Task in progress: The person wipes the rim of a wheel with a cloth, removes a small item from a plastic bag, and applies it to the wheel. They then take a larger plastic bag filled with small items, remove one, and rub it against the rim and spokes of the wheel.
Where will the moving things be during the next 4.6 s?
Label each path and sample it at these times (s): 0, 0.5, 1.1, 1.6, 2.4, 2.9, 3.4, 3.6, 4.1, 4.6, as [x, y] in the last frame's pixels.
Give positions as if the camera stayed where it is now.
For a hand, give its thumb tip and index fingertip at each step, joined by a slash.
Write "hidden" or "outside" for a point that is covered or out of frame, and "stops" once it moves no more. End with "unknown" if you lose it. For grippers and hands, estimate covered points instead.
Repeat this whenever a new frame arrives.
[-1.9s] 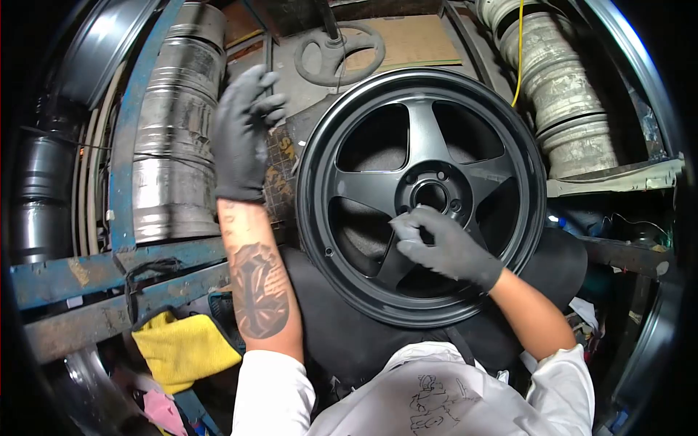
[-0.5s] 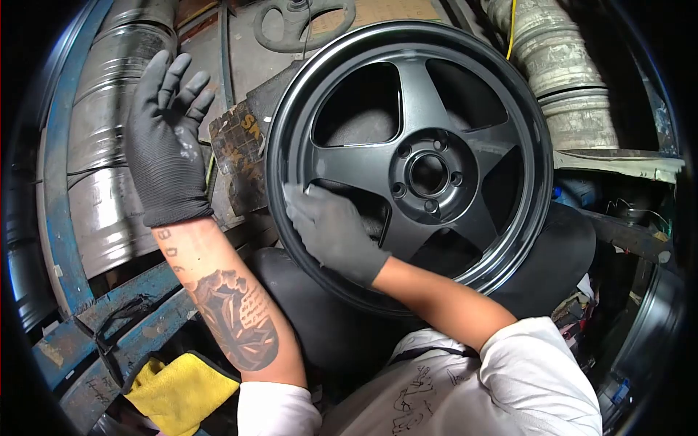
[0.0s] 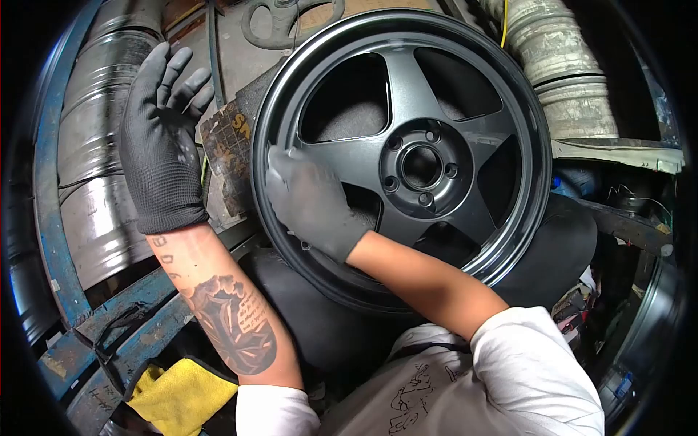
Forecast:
small folded grey sandpaper piece: [276, 157] [278, 158] [273, 159] [276, 165] [269, 167] [283, 173] [285, 206] [402, 101] [464, 118] [462, 124]
left hand: [147, 73]/[164, 49] [153, 66]/[173, 47] [151, 64]/[176, 48] [152, 58]/[177, 44] [154, 68]/[181, 45] [153, 65]/[179, 40] [238, 89]/[236, 87] [283, 117]/[272, 116] [274, 162]/[267, 148] [268, 164]/[253, 145]
right hand: [274, 176]/[272, 161] [282, 182]/[277, 153] [278, 189]/[271, 161] [285, 191]/[275, 169] [275, 193]/[263, 166] [296, 200]/[277, 171] [297, 220]/[275, 200] [446, 140]/[419, 110] [509, 156]/[494, 122] [501, 161]/[486, 135]

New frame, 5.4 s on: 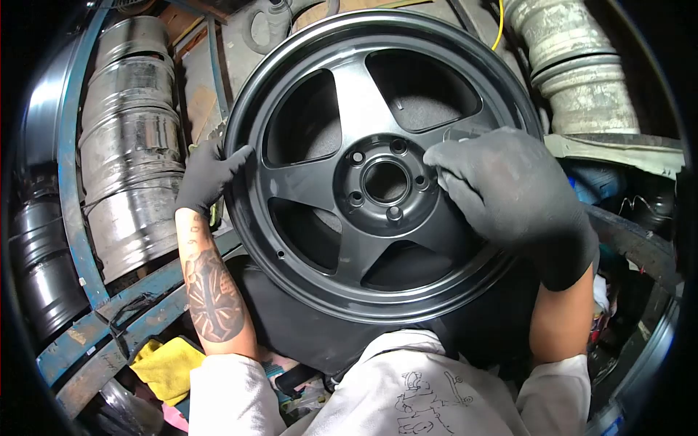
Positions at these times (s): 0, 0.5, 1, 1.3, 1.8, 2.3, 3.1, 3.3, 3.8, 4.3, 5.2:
small folded grey sandpaper piece: [456, 137] [456, 165] [447, 159] [473, 140] [457, 156] [457, 150] [458, 139] [467, 138] [475, 122] [502, 80] [532, 89]
left hand: [247, 150]/[236, 155] [252, 116]/[235, 116] [310, 134]/[280, 75] [343, 186]/[345, 122] [397, 247]/[369, 205] [444, 262]/[423, 196] [307, 131]/[370, 125] [318, 121]/[382, 114] [384, 127]/[356, 75] [408, 112]/[362, 66] [502, 164]/[487, 115]
right hand: [456, 175]/[445, 159] [469, 205]/[438, 175] [474, 197]/[447, 173] [485, 186]/[456, 159] [475, 199]/[454, 178] [479, 190]/[450, 161] [476, 183]/[448, 157] [483, 193]/[449, 151] [488, 175]/[458, 143] [522, 126]/[494, 94] [548, 90]/[528, 62]

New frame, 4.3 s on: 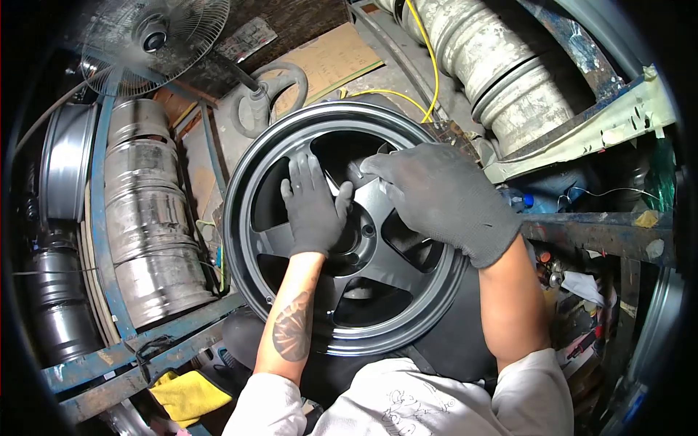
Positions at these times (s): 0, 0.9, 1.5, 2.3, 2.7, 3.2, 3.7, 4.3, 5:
small folded grey sandpaper piece: [376, 156] [398, 153] [402, 151] hidden hidden hidden hidden hidden hidden
left hand: [347, 186]/[309, 158] [432, 207]/[413, 171] [377, 221]/[346, 186] [359, 226]/[342, 192] [399, 265]/[389, 241] [394, 235]/[393, 210] [415, 182]/[392, 153] [395, 215]/[377, 191] [389, 238]/[387, 223]
right hand: [397, 184]/[374, 167] [407, 150]/[396, 132] [409, 149]/[395, 133] [407, 164]/[402, 159] [402, 173]/[399, 161] [405, 161]/[398, 145] [403, 149]/[403, 138] [402, 162]/[399, 149] [400, 168]/[394, 151]

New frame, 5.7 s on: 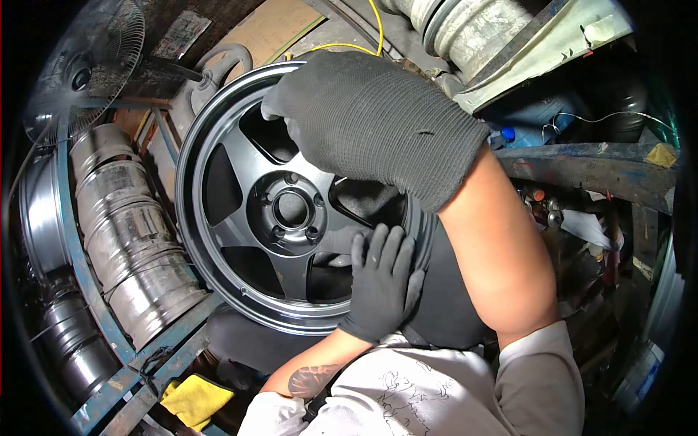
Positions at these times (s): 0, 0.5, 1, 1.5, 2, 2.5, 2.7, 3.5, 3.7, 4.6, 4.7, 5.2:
small folded grey sandpaper piece: hidden hidden hidden hidden [291, 145] [288, 151] [292, 158] [291, 157] [289, 156] [287, 155] [282, 158] [284, 168]
left hand: [418, 273]/[405, 238] [373, 293]/[366, 260] [402, 282]/[389, 241] [389, 290]/[369, 261] [298, 279]/[321, 254] [302, 318]/[308, 289] [310, 314]/[313, 287] [375, 304]/[372, 269] [334, 326]/[337, 302] [261, 311]/[262, 302] [279, 314]/[278, 300] [263, 273]/[271, 249]
right hand: [309, 114]/[293, 108] [294, 132]/[292, 126] [291, 121]/[286, 115] [288, 127]/[277, 119] [290, 132]/[279, 120] [287, 149]/[278, 133] [285, 147]/[277, 131] [293, 144]/[276, 129] [293, 145]/[278, 134] [290, 141]/[277, 130] [288, 146]/[273, 136] [281, 160]/[266, 148]

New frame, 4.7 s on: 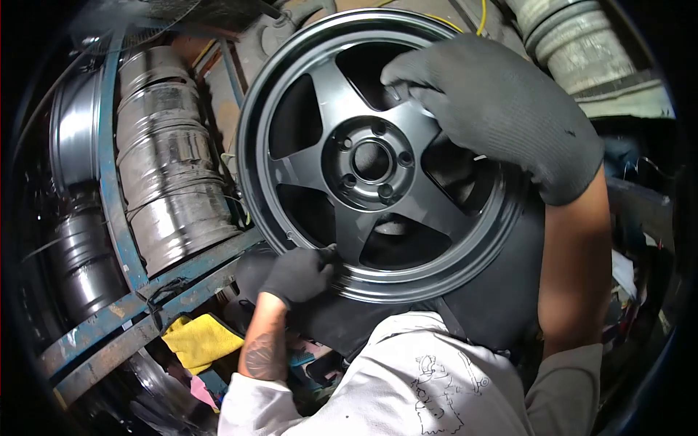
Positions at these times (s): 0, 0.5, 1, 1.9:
small folded grey sandpaper piece: [408, 98] [410, 109] [407, 112] [438, 24]
left hand: [324, 269]/[325, 254] [327, 220]/[338, 196] [231, 185]/[235, 163] [235, 173]/[227, 170]
right hand: [422, 87]/[402, 73] [412, 99]/[391, 83] [411, 108]/[388, 94] [445, 12]/[443, 18]

